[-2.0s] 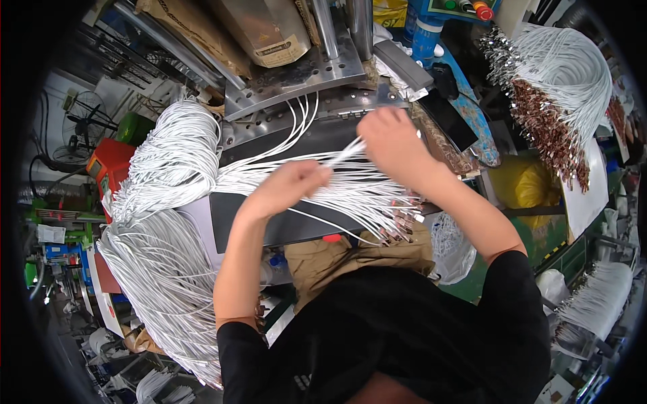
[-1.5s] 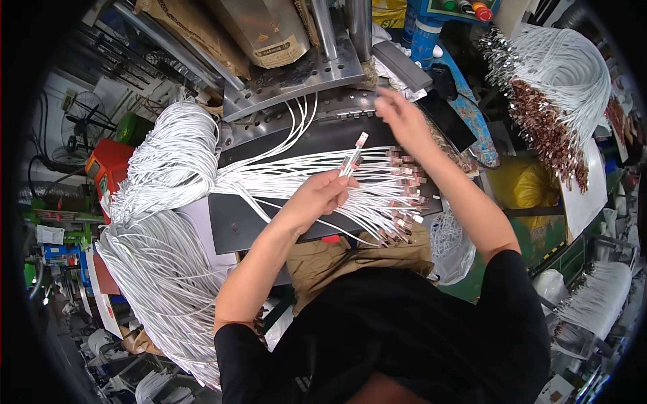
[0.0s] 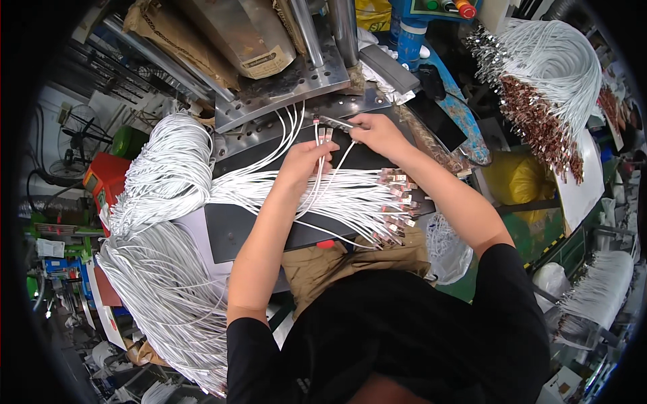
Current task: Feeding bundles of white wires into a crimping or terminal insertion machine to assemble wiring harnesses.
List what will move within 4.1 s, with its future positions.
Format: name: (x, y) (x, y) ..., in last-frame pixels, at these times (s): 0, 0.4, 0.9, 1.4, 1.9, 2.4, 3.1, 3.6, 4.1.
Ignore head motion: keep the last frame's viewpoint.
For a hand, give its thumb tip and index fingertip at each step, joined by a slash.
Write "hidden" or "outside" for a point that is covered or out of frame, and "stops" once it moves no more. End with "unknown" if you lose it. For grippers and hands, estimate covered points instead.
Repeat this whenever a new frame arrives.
slotted metal jig bar: (339, 124) (342, 127) (344, 131) (345, 128) (343, 130) (343, 133) (340, 145) (340, 145) (324, 141)
slotted metal jig bar: hidden hidden hidden hidden hidden hidden hidden (280, 108) (309, 124)
bunch of four white cables: (291, 125) (291, 125) (291, 125) (291, 125) (291, 125) (291, 125) (255, 113) (149, 193) hidden
bunch of four white cables: (323, 157) (332, 159) (333, 164) (333, 161) (332, 162) (337, 165) (341, 179) (341, 179) (335, 169)
white plastic molding runner: hidden hidden hidden hidden hidden hidden hidden (290, 106) (322, 132)
left hand: (333, 145)/(337, 149) (339, 144)/(342, 148) (336, 143)/(343, 154) (326, 139)/(332, 147) (316, 155)/(323, 165) (328, 156)/(332, 170) (292, 119)/(294, 128) (148, 192)/(154, 191) (344, 190)/(343, 179)
right hand: (351, 132)/(347, 127) (348, 141)/(347, 134) (351, 147)/(352, 139) (354, 146)/(355, 137) (354, 146)/(354, 137) (354, 148)/(353, 139) (306, 53)/(305, 42) (303, 88)/(306, 74) (363, 144)/(358, 135)

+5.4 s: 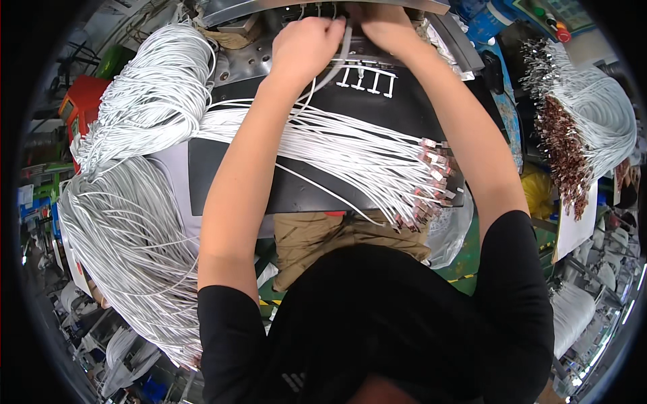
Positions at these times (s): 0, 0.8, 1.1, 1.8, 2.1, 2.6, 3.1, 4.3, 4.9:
bunch of four white cables: hidden hidden hidden hidden hidden hidden hidden (349, 107) (379, 135)
white plastic molding runner: (366, 78) (366, 78) (366, 78) (366, 78) (366, 78) (366, 78) (371, 96) hidden hidden
left hand: (338, 27)/(328, 36) (304, 37)/(299, 26) (290, 230)/(298, 245) (259, 200)/(255, 197) (246, 200)/(255, 198) (345, 208)/(333, 181) (355, 143)/(345, 102) (318, 112)/(316, 109) (375, 151)/(375, 163)
right hand: (351, 11)/outside (360, 37)/(369, 30) (485, 197)/(480, 202) (403, 206)/(404, 203) (395, 204)/(395, 204) (484, 185)/(466, 195) (408, 122)/(390, 112) (386, 121)/(388, 101) (399, 124)/(389, 108)

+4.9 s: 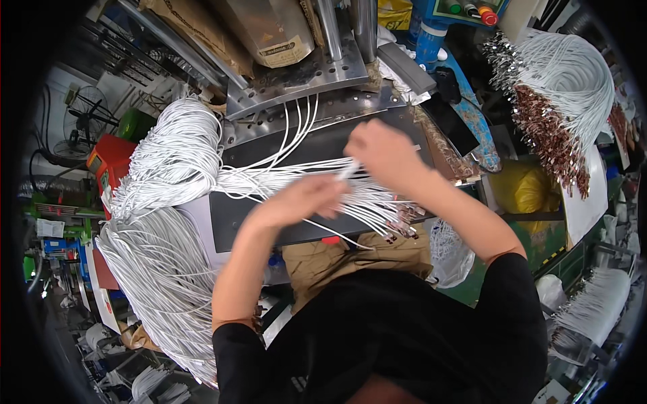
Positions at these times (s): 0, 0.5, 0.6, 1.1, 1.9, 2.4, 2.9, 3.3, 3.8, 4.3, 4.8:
slotted metal jig bar: (342, 120) (342, 120) (342, 120) (345, 123) (346, 116) (349, 121) (354, 125) (356, 120) (355, 124) (345, 136) (345, 136)
bunch of four white cables: (347, 172) (325, 158) (319, 151) (327, 147) (338, 151) (340, 155) (343, 159) (340, 153) (344, 155) (342, 169) (342, 169)
left hand: (342, 185)/(348, 194) (337, 142)/(346, 148) (329, 128)/(339, 133) (336, 133)/(339, 137) (345, 141)/(345, 147) (348, 143)/(348, 147) (347, 146)/(349, 153) (328, 137)/(332, 147) (327, 139)/(332, 148) (278, 107)/(276, 105) (311, 122)/(315, 126)
right hand: (363, 159)/(352, 148) (361, 152)/(360, 148) (360, 159)/(361, 152) (356, 128)/(353, 116) (360, 126)/(357, 119) (354, 135)/(354, 126) (359, 140)/(361, 130) (361, 136)/(363, 128) (360, 141)/(362, 131) (347, 94)/(349, 83) (321, 49)/(325, 37)

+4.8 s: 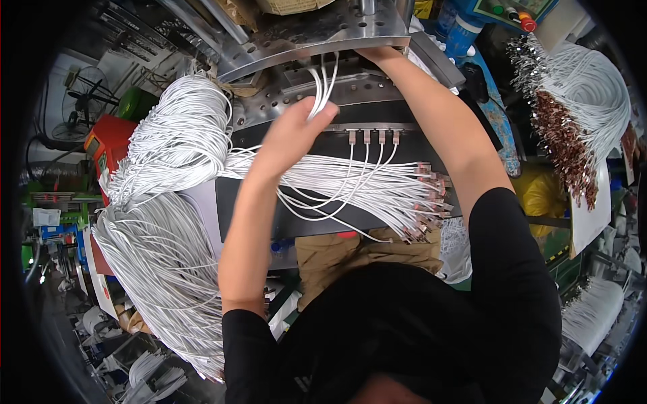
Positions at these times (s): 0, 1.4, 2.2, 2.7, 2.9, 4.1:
bunch of four white cables: (370, 162) (324, 62) (323, 96) stops
left hand: (333, 110)/(334, 113) (354, 80)/(338, 87) (312, 69)/(304, 52) (308, 152)/(317, 157) (308, 248)/(318, 264) (292, 237)/(309, 240)
right hand: (338, 32)/(344, 20) (339, 25)/(341, 23) (322, 63)/(325, 47) (449, 104)/(444, 95) (478, 204)/(474, 212) (439, 233)/(437, 224)

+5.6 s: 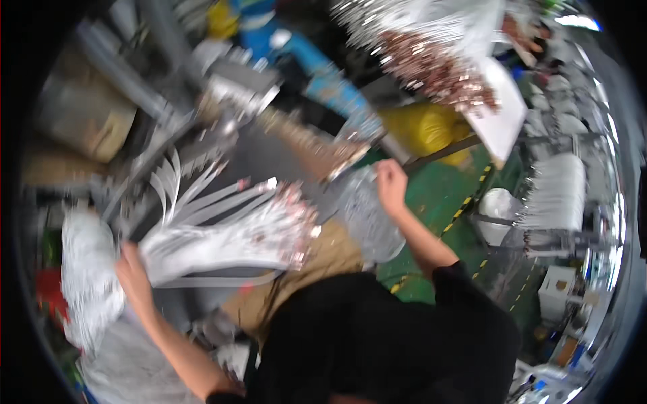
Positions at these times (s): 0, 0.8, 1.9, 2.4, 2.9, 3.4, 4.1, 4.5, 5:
slotted metal jig bar: (201, 164) (201, 164) (201, 164) (201, 164) (216, 183) (208, 165) (208, 167) stops
bunch of four white cables: hidden (175, 203) (208, 250) (194, 216) (204, 211) (215, 204) (209, 207) stops
left hand: (128, 244)/(137, 261) (144, 245)/(144, 249) (208, 242)/(224, 241) (179, 191)/(192, 184) (201, 193)/(207, 193) (225, 200)/(224, 206) (211, 192)/(216, 195) (214, 187)/(222, 189) (211, 195)/(217, 199)
right hand: (381, 167)/(377, 167) (213, 199)/(212, 191) (205, 217)/(196, 210) (230, 205)/(231, 198) (226, 180)/(211, 169) (218, 153)/(208, 160) (220, 157)/(210, 162) (216, 161)/(209, 162) (217, 176)/(213, 169)

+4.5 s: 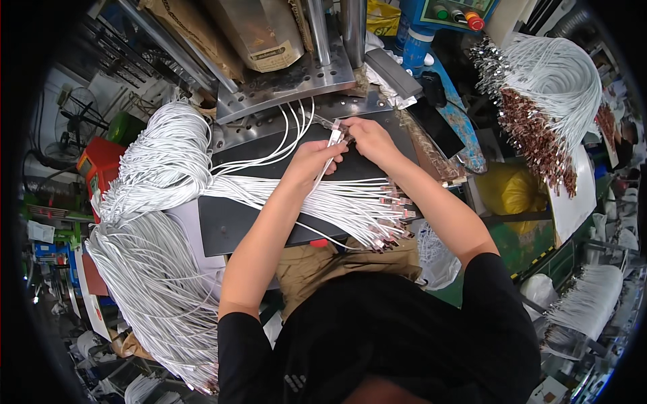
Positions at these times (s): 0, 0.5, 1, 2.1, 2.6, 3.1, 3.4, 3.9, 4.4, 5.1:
slotted metal jig bar: (337, 126) (336, 130) (336, 135) (338, 136) (339, 141) (339, 141) (339, 141) (309, 115) hidden hidden
slotted metal jig bar: hidden hidden hidden hidden hidden hidden (304, 118) (297, 105) (297, 105) hidden
bunch of four white cables: (297, 121) (297, 121) (297, 121) (297, 121) (287, 102) (102, 142) hidden hidden hidden hidden
bunch of four white cables: (329, 159) (325, 162) (324, 167) (330, 168) (337, 172) (337, 172) (337, 172) (308, 150) (294, 85) (297, 113)
white plastic molding runner: hidden hidden hidden hidden hidden (288, 88) (310, 122) stops
left hand: (341, 145)/(345, 151) (335, 150)/(336, 157) (328, 146)/(327, 157) (317, 152)/(316, 162) (301, 102)/(304, 114) (111, 141)/(136, 136) (256, 172)/(252, 175) (320, 176)/(316, 170) (311, 100)/(303, 108) (284, 90)/(277, 74)
right hand: (351, 127)/(341, 125) (345, 139)/(341, 133) (344, 151)/(342, 143) (344, 149)/(345, 139) (314, 56)/(315, 43) (311, 57)/(318, 50) (331, 110)/(332, 96) (337, 115)/(333, 104) (308, 49)/(310, 45) (290, 96)/(299, 73)

